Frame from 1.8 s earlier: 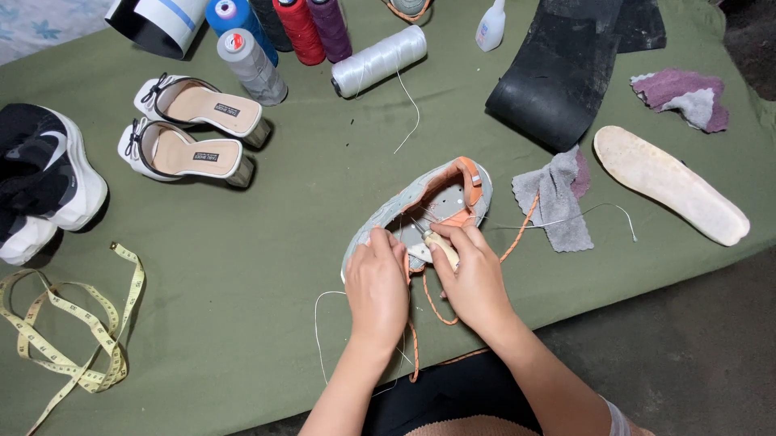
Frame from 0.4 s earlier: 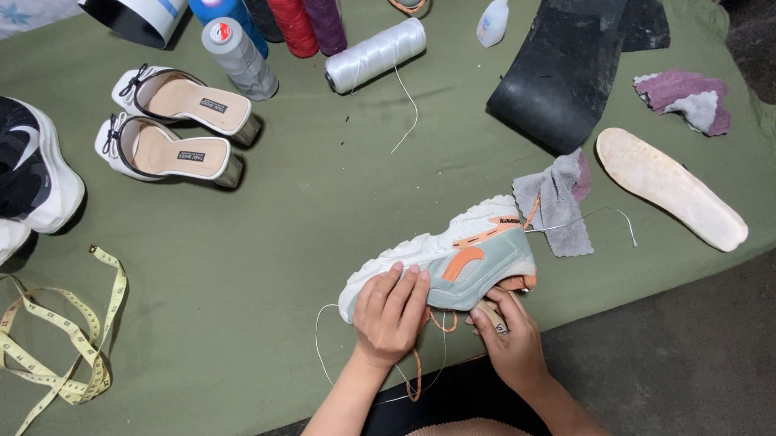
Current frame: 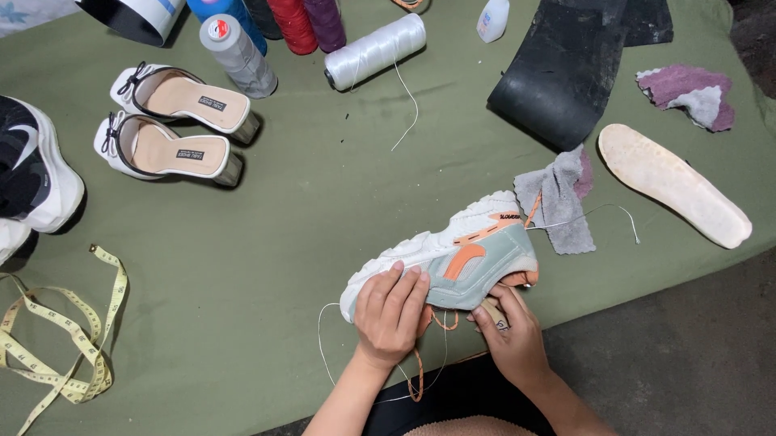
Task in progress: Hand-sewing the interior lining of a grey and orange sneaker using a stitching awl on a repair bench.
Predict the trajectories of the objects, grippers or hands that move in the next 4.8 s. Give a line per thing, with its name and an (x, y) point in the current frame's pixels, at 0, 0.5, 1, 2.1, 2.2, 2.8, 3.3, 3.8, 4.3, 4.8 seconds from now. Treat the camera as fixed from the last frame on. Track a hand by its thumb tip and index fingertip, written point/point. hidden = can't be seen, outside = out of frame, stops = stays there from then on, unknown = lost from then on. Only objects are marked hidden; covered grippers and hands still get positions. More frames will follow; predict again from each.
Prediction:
grey and orange sneaker: (440, 260) (435, 255) (416, 224) stops
wooden-handled stitching awl: (491, 311) (488, 309) (453, 250) (436, 250) (430, 248) (421, 256) (422, 257) (422, 259) (421, 258) (415, 252)
left hand: (429, 310)/(424, 277) (412, 288)/(413, 264) (378, 221)/(375, 212) (380, 226)/(377, 213) (380, 228)/(377, 214) stops
right hand: (478, 308)/(476, 293) (475, 304)/(475, 284) (451, 256)/(450, 241) (437, 254)/(433, 239) (430, 252)/(426, 238) (422, 262)/(418, 244) (422, 264)/(418, 244) (422, 265)/(418, 244) (422, 266)/(418, 245) (414, 261)/(415, 242)

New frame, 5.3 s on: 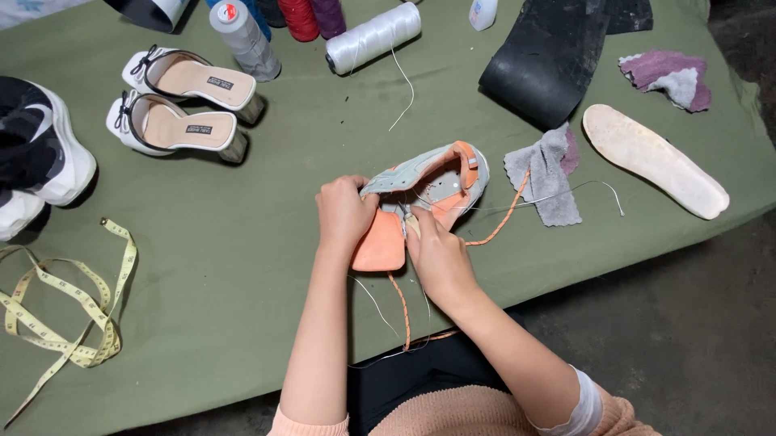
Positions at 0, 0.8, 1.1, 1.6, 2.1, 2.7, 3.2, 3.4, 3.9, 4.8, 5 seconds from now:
grey and orange sneaker: (412, 193) (410, 195) (412, 192) (414, 191) (415, 192) (414, 187) (415, 186) (411, 188) (413, 189) (414, 195) (442, 232)
wooden-handled stitching awl: (413, 226) (410, 224) (411, 222) (418, 218) (410, 219) (420, 213) (409, 213) (402, 215) (409, 215) (412, 226) (422, 240)
left hand: (368, 198)/(373, 195) (369, 197)/(373, 194) (369, 198)/(374, 196) (371, 200)/(368, 200) (373, 204)/(370, 199) (373, 206)/(369, 202) (372, 207)/(370, 203) (373, 205)/(369, 200) (370, 200)/(368, 201) (372, 206)/(370, 204) (406, 254)/(411, 237)
right hand: (413, 231)/(414, 213) (413, 233)/(414, 212) (412, 230)/(412, 210) (411, 221)/(414, 205) (402, 223)/(412, 212) (405, 212)/(411, 207) (400, 211)/(407, 202) (400, 215)/(406, 201) (404, 220)/(408, 205) (410, 235)/(412, 216) (430, 276)/(444, 274)

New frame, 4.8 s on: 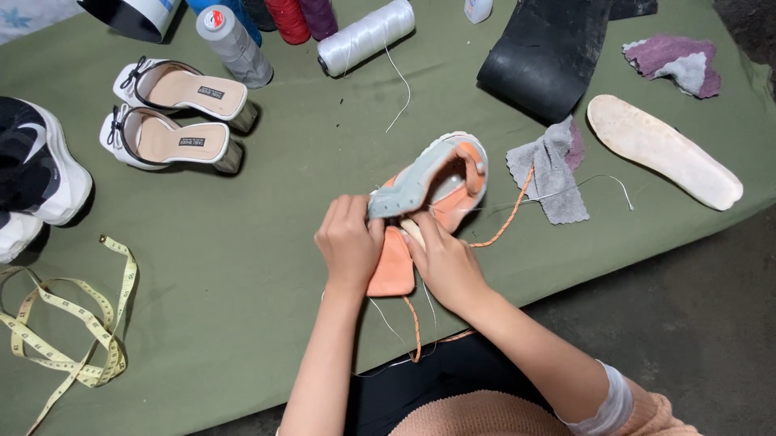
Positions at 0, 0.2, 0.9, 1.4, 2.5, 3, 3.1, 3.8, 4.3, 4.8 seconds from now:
grey and orange sneaker: (413, 199) (443, 235) (458, 237) (454, 242) (421, 204) (419, 203) (420, 204) (425, 202) (437, 219) (446, 214)
wooden-handled stitching awl: (412, 231) (423, 246) (458, 295) (458, 295) (425, 241) (425, 231) (421, 227) hidden hidden (447, 223)
left hand: (371, 211)/(368, 210) (407, 263)/(411, 244) (439, 269)/(445, 256) (445, 275)/(446, 258) (395, 206)/(390, 195) (391, 209)/(388, 196) (390, 210)/(388, 195) (383, 212)/(379, 202) (395, 216)/(394, 208) (402, 219)/(398, 210)
right hand: (411, 240)/(413, 220) (434, 280)/(448, 277) (510, 319)/(502, 299) (473, 231)/(482, 237) (421, 230)/(421, 217) (430, 247)/(424, 219) (434, 244)/(427, 217) (434, 229)/(429, 220) (445, 240)/(443, 222) (464, 239)/(449, 214)

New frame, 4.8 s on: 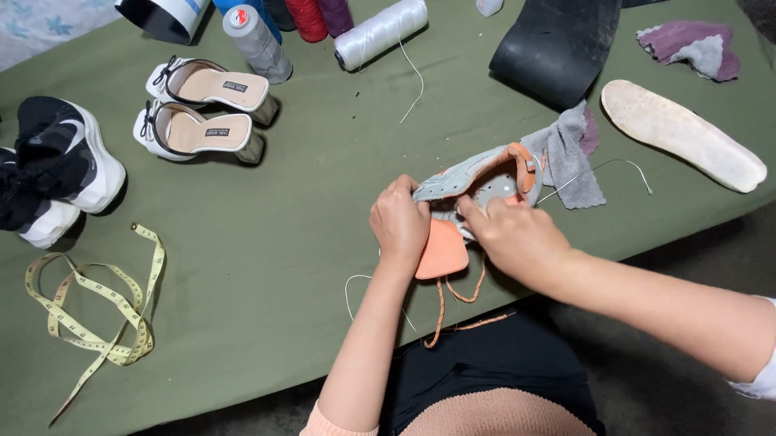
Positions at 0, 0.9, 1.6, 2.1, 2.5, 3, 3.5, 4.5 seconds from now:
grey and orange sneaker: (461, 199) (436, 177) (416, 163) (412, 143) (414, 150) (418, 150) (421, 161) (416, 156)
wooden-handled stitching awl: (462, 208) (441, 185) (476, 179) (477, 167) (483, 174) (461, 163) (448, 162) (446, 166)
length of white sewing thread: (347, 291) (347, 291) (347, 291) (441, 282) (440, 275) (398, 276) (387, 255) (387, 255)
left hand: (417, 208)/(414, 199) (395, 183)/(392, 176) (383, 167)/(382, 169) (414, 181)/(397, 188) (409, 185)/(408, 190) (401, 218)/(402, 233) (397, 172)/(384, 144) (400, 178)/(383, 172)
right hand: (479, 223)/(464, 199) (443, 194)/(440, 182) (477, 186)/(471, 169) (476, 171)/(467, 157) (481, 174)/(472, 162) (458, 164)/(449, 154) (444, 162)/(443, 157) (439, 161)/(447, 167)

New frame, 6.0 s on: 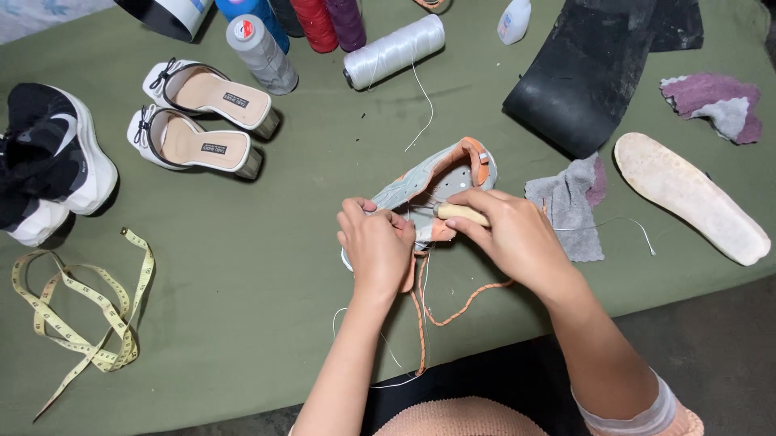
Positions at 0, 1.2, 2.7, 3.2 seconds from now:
wooden-handled stitching awl: (458, 213) (470, 205) (436, 220) (424, 218)
length of white sewing thread: (392, 352) (386, 338) (396, 342) (401, 342)
left hand: (407, 227)/(398, 232) (394, 205)/(391, 210) (390, 221)/(388, 224) (388, 213)/(391, 220)
right hand: (453, 220)/(448, 207) (469, 201)/(457, 202) (436, 227)/(442, 216) (426, 219)/(435, 211)

